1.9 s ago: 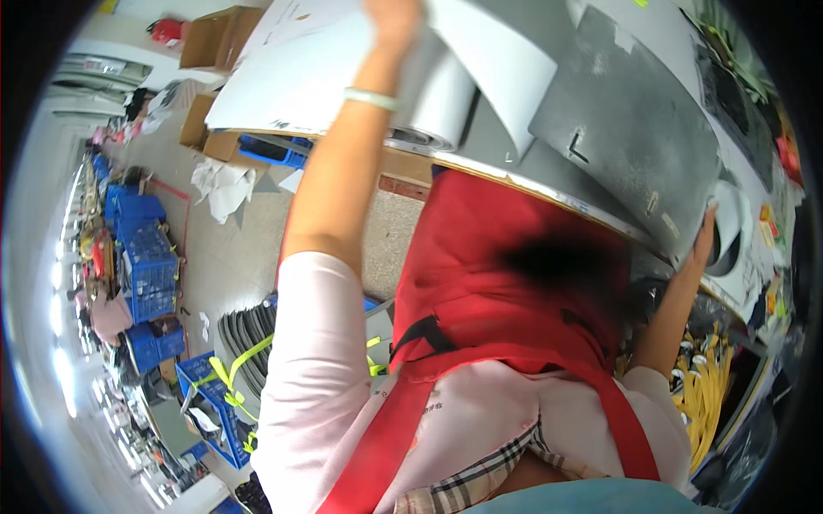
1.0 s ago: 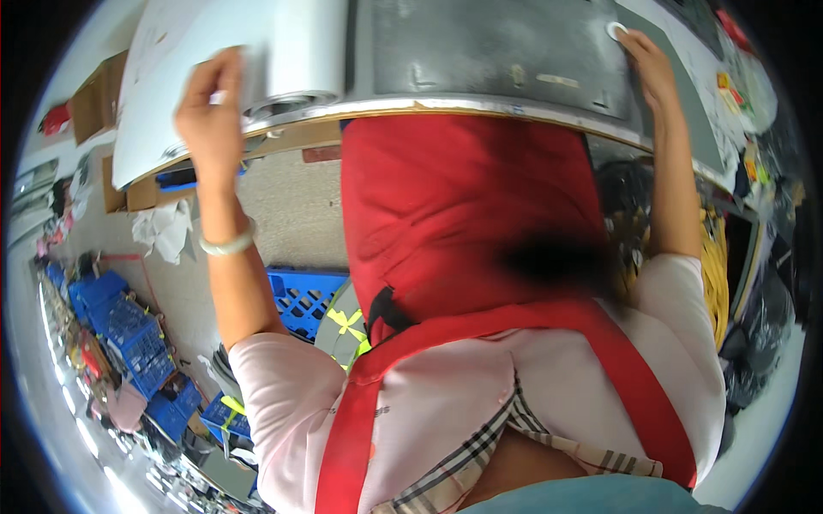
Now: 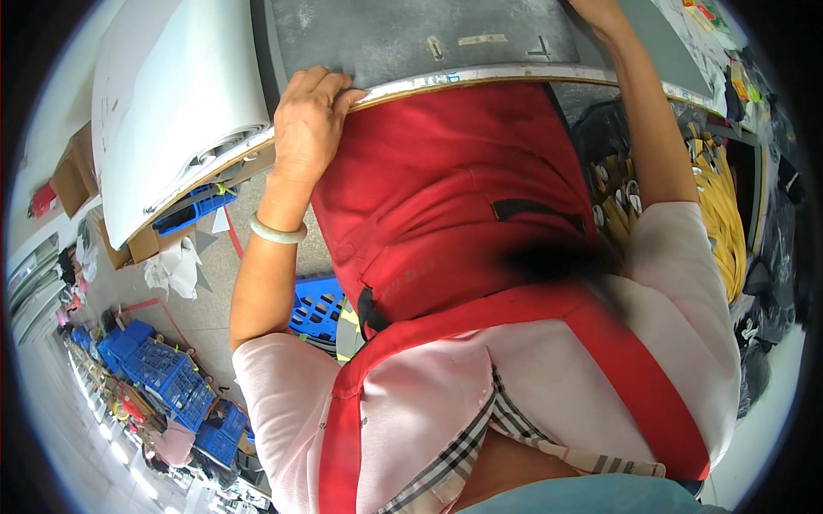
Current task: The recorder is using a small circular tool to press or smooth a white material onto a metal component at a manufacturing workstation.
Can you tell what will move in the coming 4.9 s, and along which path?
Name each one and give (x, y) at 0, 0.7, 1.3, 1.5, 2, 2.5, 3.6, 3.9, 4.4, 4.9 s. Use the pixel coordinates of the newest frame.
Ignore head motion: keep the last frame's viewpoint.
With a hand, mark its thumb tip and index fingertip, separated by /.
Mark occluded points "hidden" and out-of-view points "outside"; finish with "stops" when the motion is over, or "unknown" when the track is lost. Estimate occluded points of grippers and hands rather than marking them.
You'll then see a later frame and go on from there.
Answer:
gray slotted metal template: (424, 26) (427, 17) (455, 3) (399, 5) stops
small round white chalk: hidden hidden outside outside (540, 49) (552, 42) outside outside outside outside
left hand: (358, 94)/(344, 84) (357, 95)/(343, 86) (450, 27)/(446, 23) (448, 18)/(441, 17) (445, 19)/(447, 1) (444, 19)/(444, 0) (446, 26)/(450, 6) (448, 26)/(450, 5) (452, 26)/(454, 5) (460, 25)/(461, 0)
right hand: outside outside outside outside (540, 49)/(543, 42) (548, 41)/(550, 34) outside outside outside outside

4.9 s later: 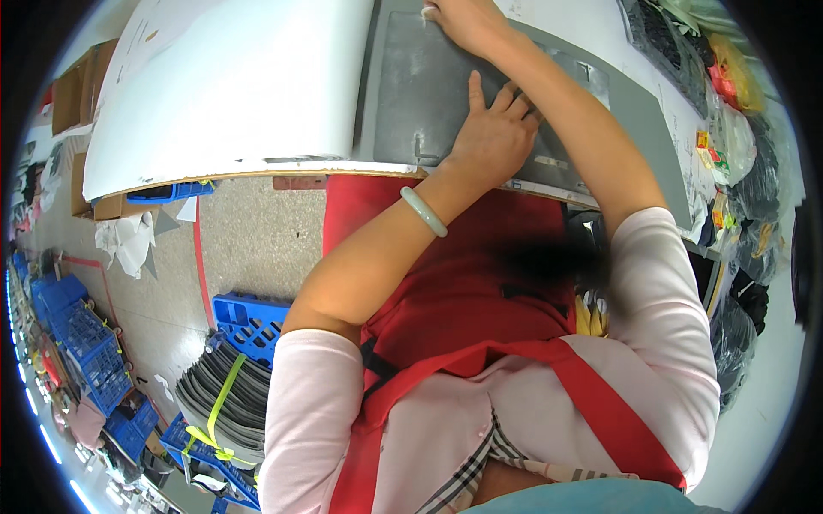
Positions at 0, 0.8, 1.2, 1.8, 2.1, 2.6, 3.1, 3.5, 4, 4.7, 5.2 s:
gray slotted metal template: (486, 100) (486, 100) (486, 100) (486, 100) (486, 100) (507, 103) (528, 111) (514, 105) (514, 111) (510, 114) (508, 115)
small round white chalk: (428, 12) (430, 105) (424, 149) (428, 136) (592, 86) (607, 90) hidden hidden hidden hidden hidden
left hand: (528, 131)/(539, 108) (533, 135)/(537, 106) (537, 138)/(544, 108) (510, 119)/(510, 97) (524, 127)/(526, 106) (520, 121)/(527, 101) (533, 210)/(550, 201) (486, 163)/(488, 148) (464, 155)/(471, 142) (457, 159)/(462, 146) (467, 156)/(466, 148)
right hand: (427, 10)/(435, 7) (437, 96)/(442, 98) (449, 108)/(459, 109) (435, 123)/(441, 118) (578, 85)/(581, 84) (606, 91)/(604, 93) (619, 82)/(605, 71) stops

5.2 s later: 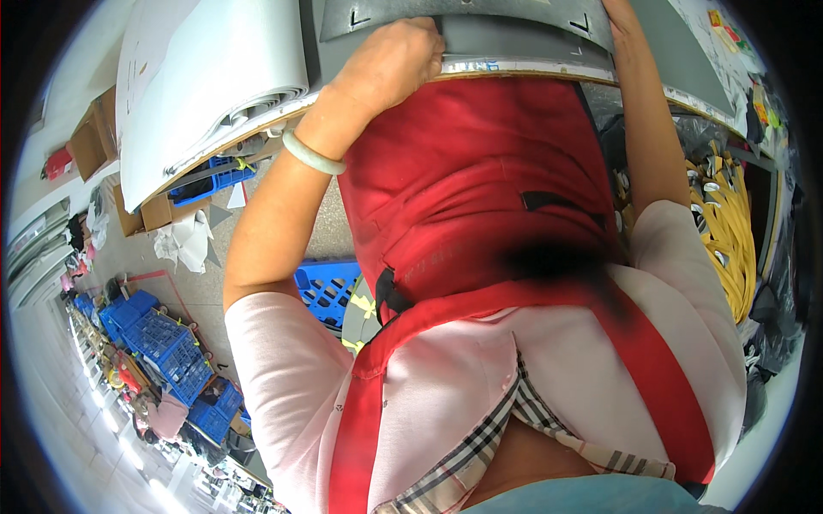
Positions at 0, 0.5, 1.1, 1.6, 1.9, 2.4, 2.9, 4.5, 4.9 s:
gray slotted metal template: (467, 8) (468, 8) (469, 6) outside outside outside outside (463, 16) (463, 13)
small round white chalk: hidden hidden hidden hidden (654, 10) (667, 21) (660, 13) hidden hidden
gray sheet with white backing: (679, 54) (679, 54) (679, 54) (709, 71) (706, 62) (247, 26) (231, 69) (221, 61) (221, 61)
left hand: (435, 56)/(433, 50) (429, 59)/(438, 46) (438, 61)/(456, 47) (622, 54)/(623, 47) (604, 13)/(606, 6) (107, 92)/(111, 91) (163, 161)/(153, 190) (390, 74)/(375, 65) (391, 74)/(376, 63)
right hand: outside outside outside outside (653, 16)/(644, 2) (664, 22)/(645, 13) (658, 10)/(650, 7) outside outside

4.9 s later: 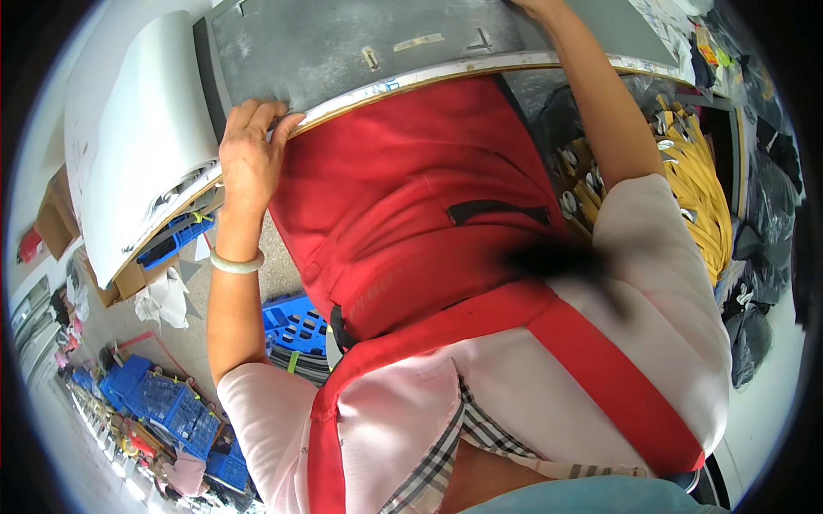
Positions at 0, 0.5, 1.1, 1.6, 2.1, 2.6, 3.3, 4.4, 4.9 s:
gray slotted metal template: (360, 32) (397, 10) (340, 20) stops
small round white chalk: hidden outside (487, 41) (496, 31) outside outside outside outside (291, 94)
left hand: (298, 118)/(280, 111) (387, 28)/(377, 32) (385, 25)/(384, 4) unknown
right hand: outside outside (486, 42)/(490, 36) (494, 32)/(497, 22) outside outside outside outside (278, 87)/(289, 82)

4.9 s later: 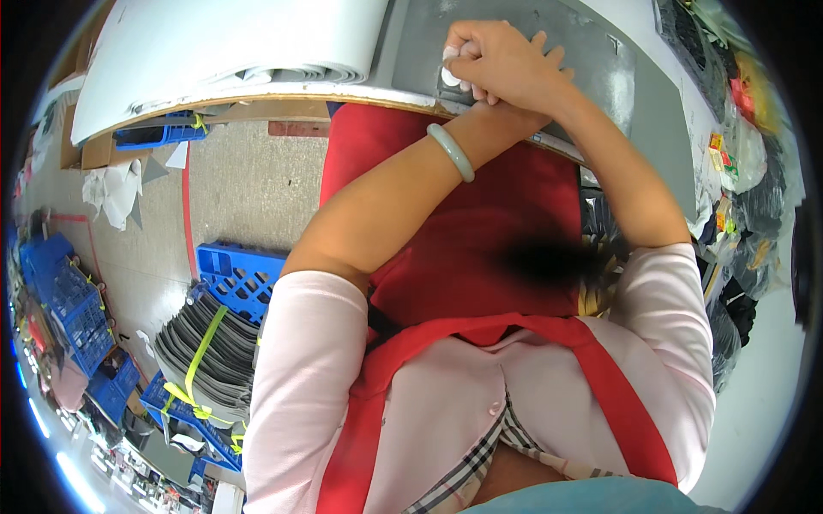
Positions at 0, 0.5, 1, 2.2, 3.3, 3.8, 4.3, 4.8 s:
gray slotted metal template: (534, 49) (534, 49) (534, 49) (521, 58) (568, 50) (561, 54) (567, 67) (531, 61)
small round white chalk: (450, 75) (449, 74) (514, 40) hidden hidden (663, 126) (664, 124) (641, 73)
gray sheet with white backing: (660, 128) (660, 128) (660, 128) (660, 128) (693, 191) outside outside outside
left hand: (555, 98)/(567, 67) (556, 98)/(567, 68) (557, 83)/(567, 61) (504, 115)/(511, 101) (614, 138)/(618, 131) (582, 11)/outside (121, 51)/(117, 62) (197, 2)/outside
right hand: (446, 60)/(454, 63) (448, 78)/(452, 67) (536, 43)/(539, 34) (655, 71)/(634, 51) (687, 99)/(674, 76) (661, 129)/(641, 110) (662, 125)/(646, 109) (649, 86)/(641, 76)

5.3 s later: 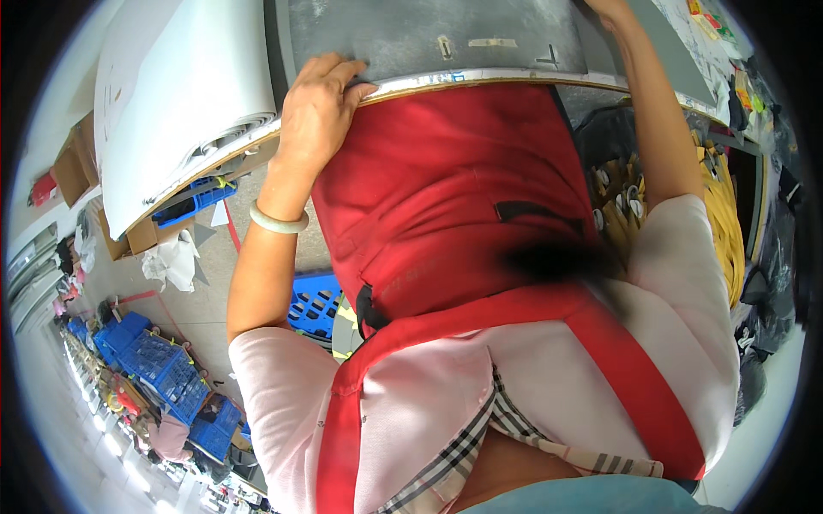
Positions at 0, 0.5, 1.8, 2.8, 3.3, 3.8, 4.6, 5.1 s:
small round white chalk: hidden hidden hidden (543, 52) (558, 47) outside outside outside
left hand: (368, 87)/(359, 66) (368, 89)/(355, 77) (375, 84)/(359, 74) (447, 15)/outside (446, 14)/outside (447, 21)/outside (448, 19)/outside (459, 22)/outside
right hand: outside outside outside (543, 52)/(545, 46) (556, 43)/(558, 33) outside outside outside

